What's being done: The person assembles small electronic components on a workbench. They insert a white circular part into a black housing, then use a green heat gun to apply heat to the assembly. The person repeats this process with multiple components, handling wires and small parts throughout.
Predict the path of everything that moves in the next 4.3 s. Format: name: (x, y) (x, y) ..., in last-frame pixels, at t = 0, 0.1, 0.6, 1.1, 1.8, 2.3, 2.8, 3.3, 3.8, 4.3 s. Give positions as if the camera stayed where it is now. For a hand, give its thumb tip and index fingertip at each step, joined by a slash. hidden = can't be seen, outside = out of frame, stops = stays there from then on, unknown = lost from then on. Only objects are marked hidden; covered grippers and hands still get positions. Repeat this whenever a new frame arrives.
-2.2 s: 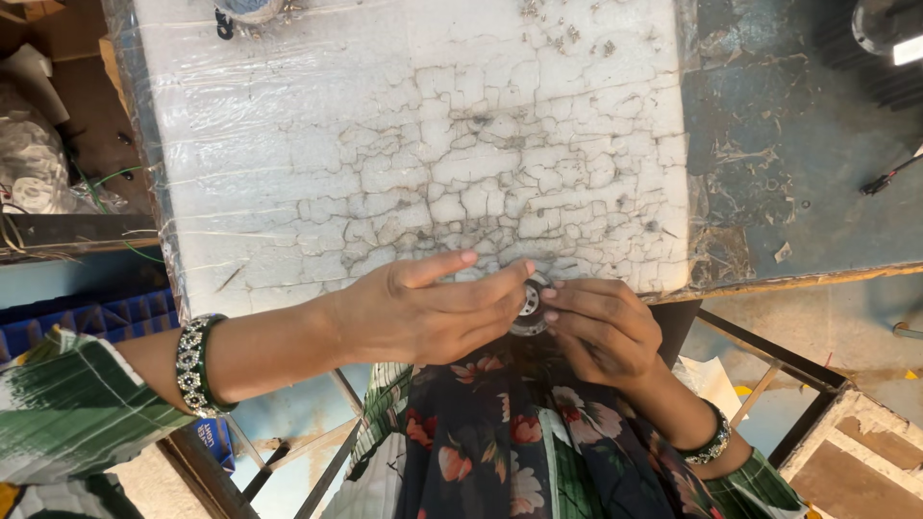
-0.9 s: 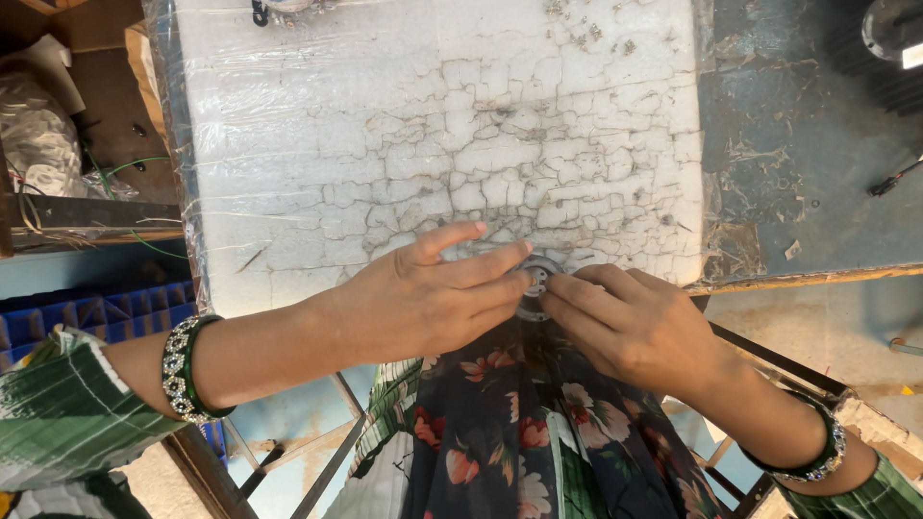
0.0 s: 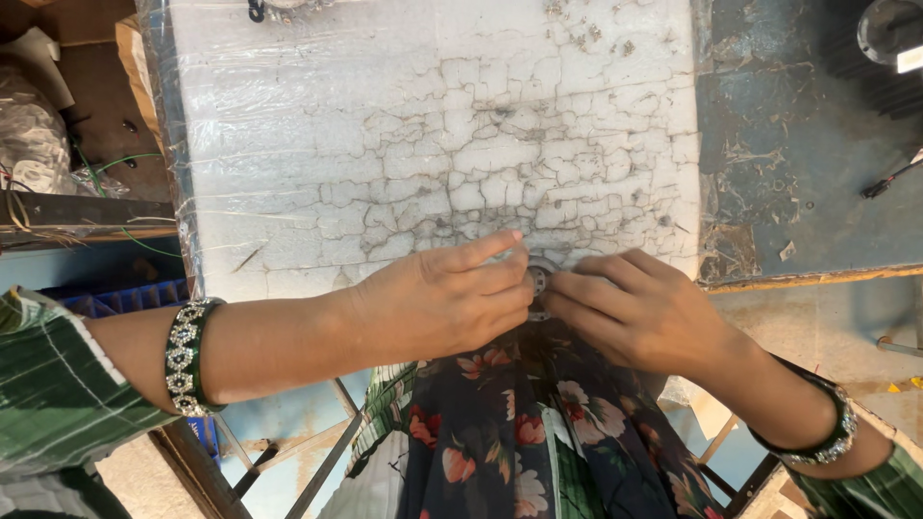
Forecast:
black round housing with white disc and cable: (538, 291) (537, 287) (558, 296) (592, 303) (605, 306) (613, 301) (589, 292) (590, 284) (603, 281) (591, 283)
left hand: (489, 303)/(498, 297) (488, 301)/(499, 294) (509, 315)/(525, 303) (537, 318)/(560, 295) (555, 327)/(566, 300) (547, 311)/(580, 297) (541, 297)/(561, 292) (550, 288)/(570, 280) (562, 282)/(568, 281) (550, 287)/(555, 288)
right hand: (584, 322)/(552, 297) (587, 322)/(564, 300) (589, 314)/(595, 283) (633, 330)/(641, 305) (609, 340)/(641, 283) (606, 333)/(637, 277) (574, 320)/(615, 278) (573, 309)/(617, 269) (587, 305)/(630, 266) (583, 311)/(603, 281)

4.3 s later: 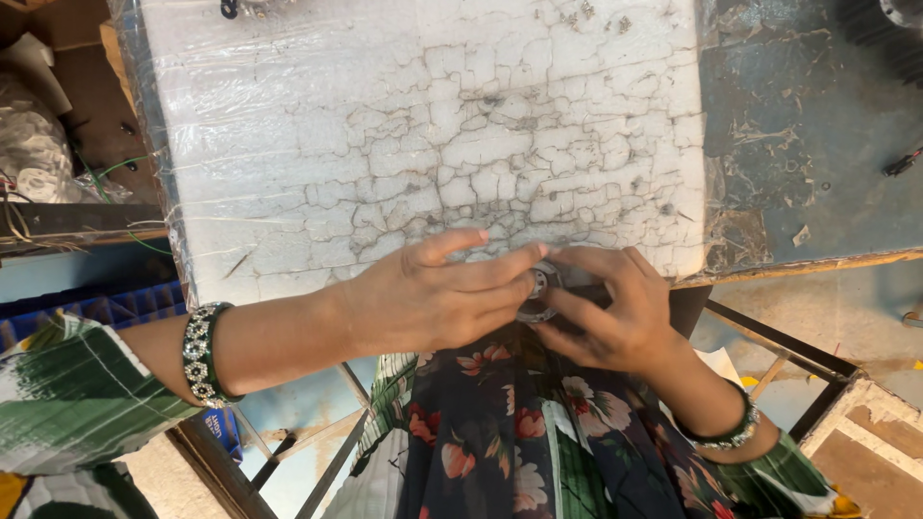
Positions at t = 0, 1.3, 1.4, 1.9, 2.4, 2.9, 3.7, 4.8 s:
black round housing with white disc and cable: (539, 290) (497, 314) (497, 312) (492, 299) (481, 295) (474, 304) (515, 297) (516, 296)
left hand: (494, 296)/(501, 296) (443, 313)/(464, 301) (444, 315)/(453, 305) (420, 301)/(452, 290) (421, 306)/(447, 288) (408, 309)/(441, 296) (459, 311)/(478, 303) (481, 305)/(478, 305)
right hand: (536, 318)/(551, 288) (503, 340)/(503, 306) (497, 344)/(493, 307) (502, 335)/(495, 296) (496, 330)/(484, 290) (499, 333)/(483, 300) (530, 312)/(535, 290) (528, 311)/(537, 281)

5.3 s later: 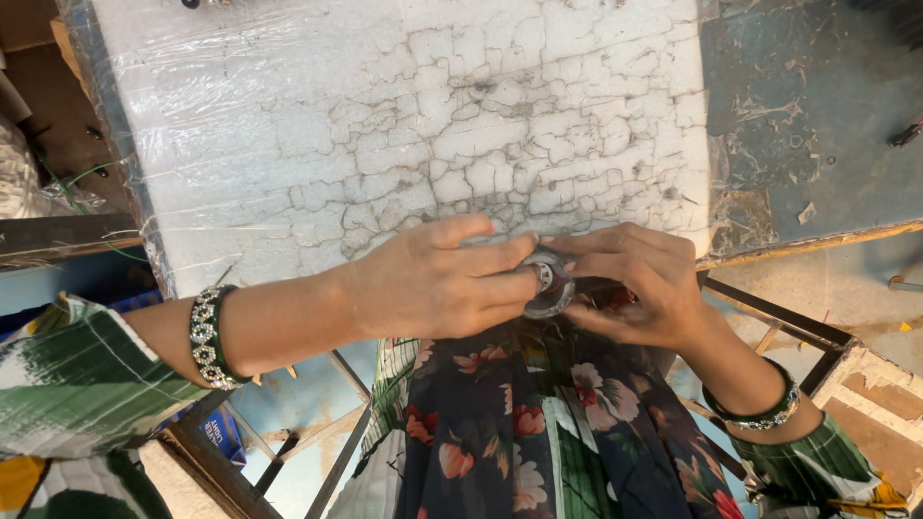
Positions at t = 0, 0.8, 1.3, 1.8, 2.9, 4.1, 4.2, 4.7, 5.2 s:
black round housing with white disc and cable: (547, 284) (548, 283) (530, 252) (601, 214) (574, 216) (550, 200) (548, 200) (518, 188) (520, 178)
left hand: (504, 299)/(506, 293) (505, 305)/(514, 300) (495, 272)/(510, 254) (556, 241)/(585, 226) (520, 230)/(549, 223) (503, 228)/(508, 225) (499, 227)/(504, 224) (470, 214)/(478, 213) (479, 214)/(480, 203)
right hand: (557, 300)/(577, 260) (558, 299)/(581, 259) (553, 279)/(570, 218) (811, 501)/outside (602, 32)/outside outside outside outside outside

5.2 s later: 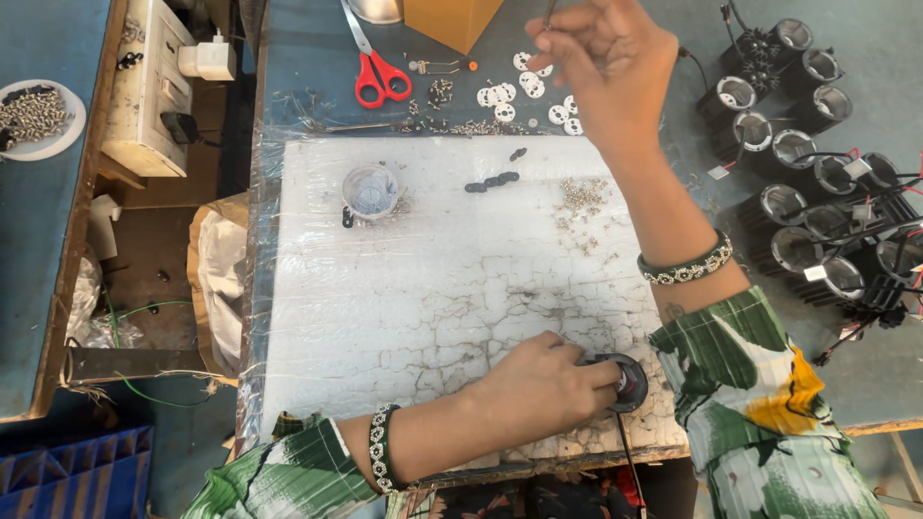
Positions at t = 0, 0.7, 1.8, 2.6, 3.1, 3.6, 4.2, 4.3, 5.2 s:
black round housing with white disc and cable: (622, 383) (623, 372) (611, 405) (642, 407) (660, 387) stops
green electric screwdriver: hidden hidden outside (829, 220) (916, 428) (904, 427) (895, 411) (889, 402) (879, 396)
left hand: (588, 409)/(585, 399) (583, 386)/(588, 386) (572, 422)/(582, 420) (590, 430)/(602, 425) (612, 410)/(630, 403) (616, 409)/(631, 405) (617, 412)/(631, 404) stops
right hand: (549, 30)/(555, 15) (540, 59)/(539, 23) outside unknown

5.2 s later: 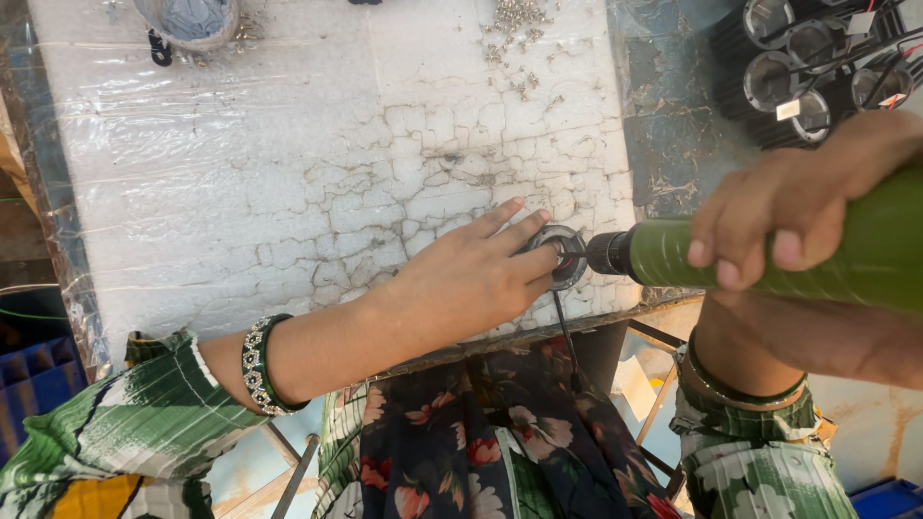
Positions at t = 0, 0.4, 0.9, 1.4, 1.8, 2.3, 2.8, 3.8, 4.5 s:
black round housing with white disc and cable: (558, 257) (557, 258) (542, 255) (548, 275) (556, 272) (557, 260) (553, 269) (552, 290) (578, 313)
green electric screwdriver: (772, 254) (767, 262) (886, 241) outside outside outside outside outside outside
left hand: (520, 288)/(537, 274) (518, 290)/(534, 278) (504, 283)/(521, 272) (507, 304)/(530, 285) (526, 296)/(543, 280) (529, 280)/(544, 268) (523, 293)/(541, 272) (521, 317)/(542, 287) (526, 340)/(559, 317)
right hand: (829, 338)/(807, 234) (865, 364)/(806, 235) outside/(803, 190) outside/(777, 206) outside/(816, 174) outside/(805, 164) outside/(779, 181) outside/(784, 230) outside

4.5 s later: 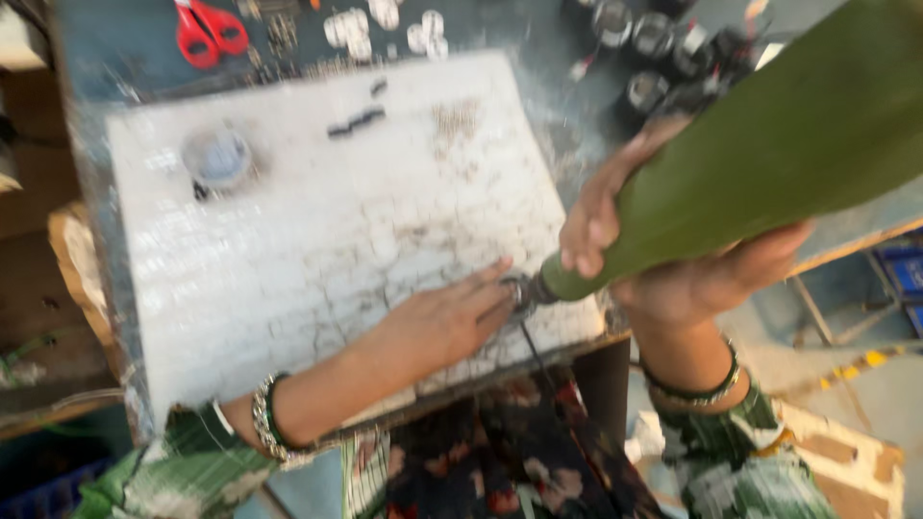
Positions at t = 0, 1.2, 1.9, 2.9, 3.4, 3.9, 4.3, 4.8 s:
black round housing with white disc and cable: (516, 294) (512, 279) (507, 280) (509, 276) (508, 276) (509, 278) (511, 282) (506, 288)
green electric screwdriver: (728, 173) (692, 186) (670, 223) (655, 224) (664, 215) (666, 210) (662, 203) (688, 175)
left hand: (480, 323)/(503, 300) (473, 306)/(499, 279) (466, 305)/(493, 282) (472, 300)/(493, 279) (474, 304)/(491, 281) (476, 307)/(489, 285) (476, 309)/(487, 294) (467, 317)/(487, 299)
right hand: (824, 238)/(650, 163) (809, 231)/(643, 168) (799, 284)/(665, 157) (781, 274)/(655, 168) (788, 267)/(643, 169) (790, 265)/(652, 173) (767, 246)/(628, 179) (687, 248)/(576, 185)

